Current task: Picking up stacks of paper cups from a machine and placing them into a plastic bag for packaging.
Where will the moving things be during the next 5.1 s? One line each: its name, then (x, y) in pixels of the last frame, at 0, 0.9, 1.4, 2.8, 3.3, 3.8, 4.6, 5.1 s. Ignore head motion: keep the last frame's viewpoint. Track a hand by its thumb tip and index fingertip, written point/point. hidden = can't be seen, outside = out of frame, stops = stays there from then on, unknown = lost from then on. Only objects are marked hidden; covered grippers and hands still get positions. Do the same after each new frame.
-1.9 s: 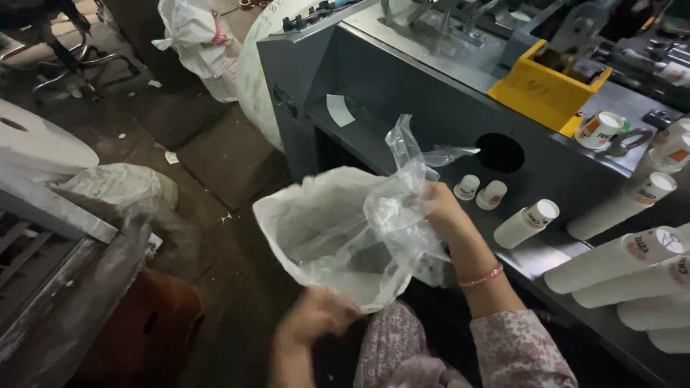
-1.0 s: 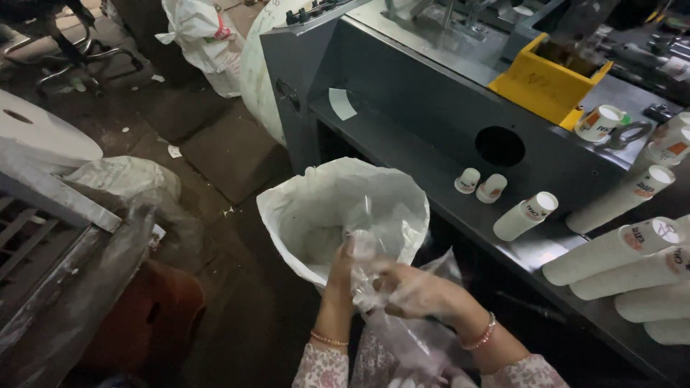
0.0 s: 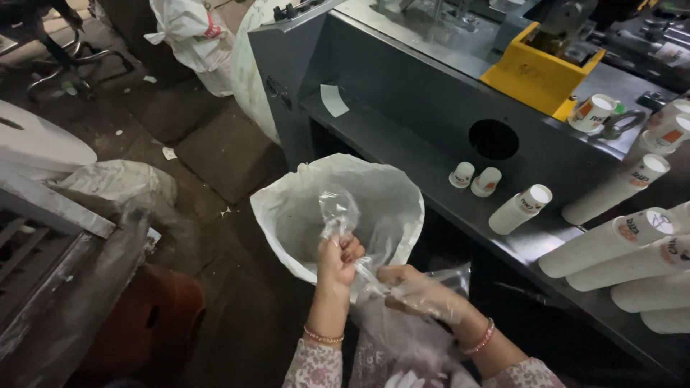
bunch of clear plastic bags: (377, 291) (331, 256) (378, 289) (303, 285) (382, 272) (351, 246) (345, 254) (330, 249)
left hand: (343, 228)/(345, 233) (215, 219)/(227, 223) (361, 258)/(353, 245) (251, 252)/(239, 234) (387, 271)/(371, 246) (334, 237)/(327, 226) (314, 253)/(303, 228) (301, 243)/(285, 230)
right hand: (391, 299)/(375, 289) (405, 299)/(392, 281) (388, 297)/(375, 286) (423, 281)/(402, 264) (399, 276)/(386, 257) (401, 261)/(394, 258) (405, 211)/(396, 205) (397, 218)/(391, 211)

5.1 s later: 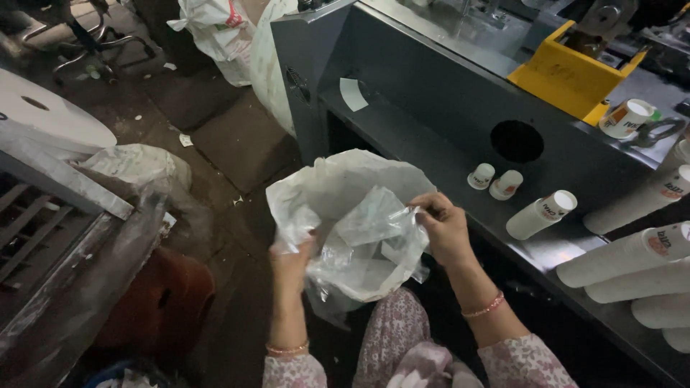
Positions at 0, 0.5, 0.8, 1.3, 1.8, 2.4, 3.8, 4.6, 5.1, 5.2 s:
bunch of clear plastic bags: (345, 242) (361, 238) (361, 249) (370, 258) (382, 257) (338, 254) (389, 264) (393, 278) (394, 278) (398, 284)
left hand: (317, 234)/(301, 220) (348, 234)/(340, 220) (355, 231)/(351, 218) (352, 237)/(340, 219) (381, 246)/(382, 225) (314, 203)/(325, 205) (386, 250)/(387, 231) (385, 249)/(381, 241) (403, 263)/(400, 247) (400, 265)/(398, 249)
right hand: (416, 215)/(411, 208) (420, 245)/(411, 235) (393, 281)/(383, 274) (400, 265)/(389, 260) (402, 246)/(396, 245) (387, 299)/(384, 297) (479, 303)/(449, 281) (441, 279)/(434, 277) (426, 283)/(424, 277) (428, 298)/(427, 296)

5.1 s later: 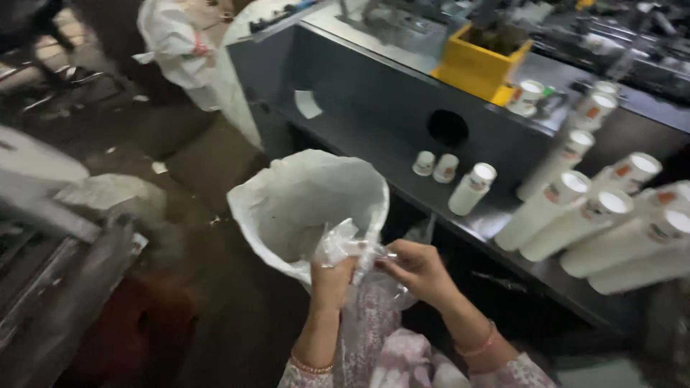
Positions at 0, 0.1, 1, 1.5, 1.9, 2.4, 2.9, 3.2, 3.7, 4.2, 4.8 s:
bunch of clear plastic bags: (354, 264) (357, 269) (403, 292) (491, 345) (612, 301) (607, 308) (551, 319) (511, 308) (545, 279) (507, 314) (497, 308)
tall stack of paper cups: (643, 269) (643, 269) (643, 269) (643, 269) (643, 269) (643, 269) (608, 292) (526, 365) (558, 348) (488, 364) (500, 368)
left hand: (361, 249)/(356, 235) (358, 252)/(354, 237) (408, 297)/(403, 283) (505, 365)/(507, 356) (621, 287)/(625, 284) (619, 272)/(612, 262) (572, 292)/(567, 286) (525, 309)/(524, 306) (548, 298)/(558, 292) (519, 312)/(522, 296) (517, 347)/(524, 328)
right hand: (382, 264)/(380, 259) (385, 276)/(385, 276) (460, 301)/(454, 304) (517, 303)/(523, 307) outside (652, 260)/(650, 257) (627, 291)/(637, 276) (576, 311)/(574, 309) (586, 348)/(566, 326) (520, 356)/(509, 331) (533, 335)/(539, 331)

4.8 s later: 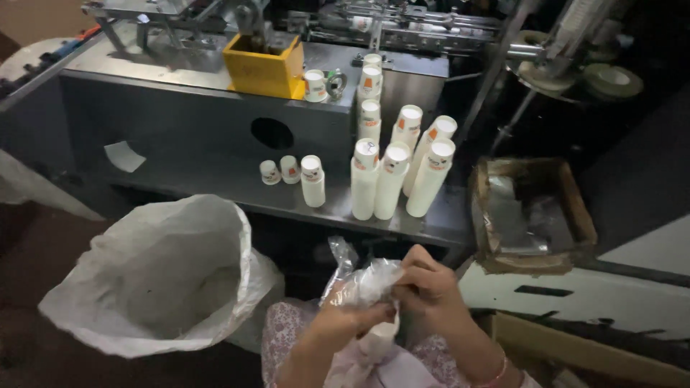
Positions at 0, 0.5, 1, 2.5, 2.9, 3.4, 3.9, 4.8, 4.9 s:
bunch of clear plastic bags: (364, 282) (357, 276) (360, 282) (380, 286) (383, 285) (367, 287) (355, 282) (322, 251) (358, 266)
tall stack of paper cups: (379, 336) (394, 316) (390, 317) (554, 365) hidden hidden hidden hidden hidden
left hand: (389, 308)/(391, 288) (369, 289)/(375, 299) (381, 299)/(381, 290) (390, 283)/(400, 293) (367, 269)/(400, 289) (370, 272)/(371, 271) (353, 262)/(353, 268) (317, 236)/(320, 240) (359, 260)/(364, 258)
right hand: (396, 292)/(397, 287) (391, 294)/(402, 290) (399, 301)/(395, 288) outside/(440, 382) (416, 367)/(413, 354) (412, 286)/(414, 292) (421, 277)/(410, 278) (468, 279)/(463, 281) (476, 255)/(471, 256)

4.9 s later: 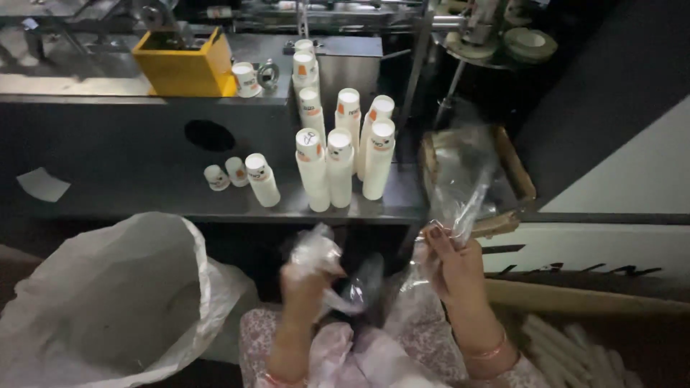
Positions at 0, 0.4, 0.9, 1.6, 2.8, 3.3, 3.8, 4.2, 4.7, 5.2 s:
bunch of clear plastic bags: (321, 264) (376, 282) (375, 292) (363, 281) (382, 198) (379, 204) (378, 197) (377, 192) (373, 217) (355, 252)
tall stack of paper cups: (378, 160) (378, 160) (378, 160) (378, 160) (378, 160) (378, 160) (378, 160) (378, 160) (382, 182) (376, 240)
left hand: (322, 258)/(326, 255) (384, 293)/(382, 282) (356, 281)/(355, 284) (358, 287)/(360, 264) (378, 171)/(377, 168) (371, 181)/(372, 182) (367, 168)/(378, 168) (374, 169)/(377, 170) (369, 192)/(372, 194) (371, 241)/(373, 241)
right hand: (433, 235)/(429, 237) (460, 227)/(456, 227) (574, 271)/(576, 253) (379, 290)/(376, 277) (395, 127)/(394, 127) (393, 149)/(390, 140) (394, 147)/(395, 134) (393, 137)/(394, 126) (391, 182)/(390, 175) (381, 224)/(379, 216)

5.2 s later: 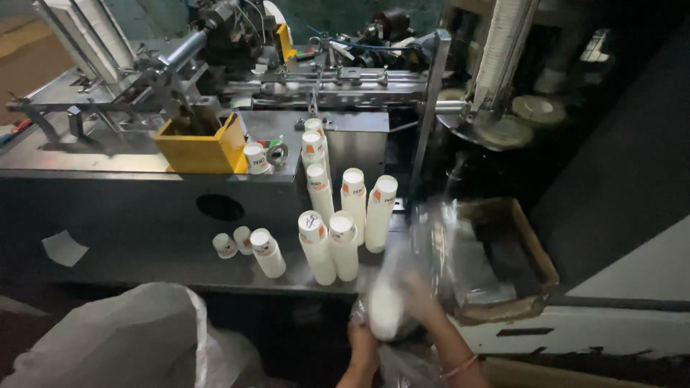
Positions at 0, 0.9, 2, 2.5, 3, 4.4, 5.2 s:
bunch of clear plastic bags: (364, 318) (299, 344) (283, 377) outside outside (365, 372) (346, 368)
tall stack of paper cups: (386, 305) (361, 364) (367, 328) hidden hidden hidden hidden
left hand: (381, 306)/(383, 306) (303, 347)/(314, 335) (293, 358)/(289, 350) outside outside (345, 351)/(387, 353) (366, 364)/(364, 360)
right hand: (390, 288)/(389, 280) (397, 331)/(386, 328) (334, 383)/(324, 374) outside outside outside (397, 360)/(396, 357)

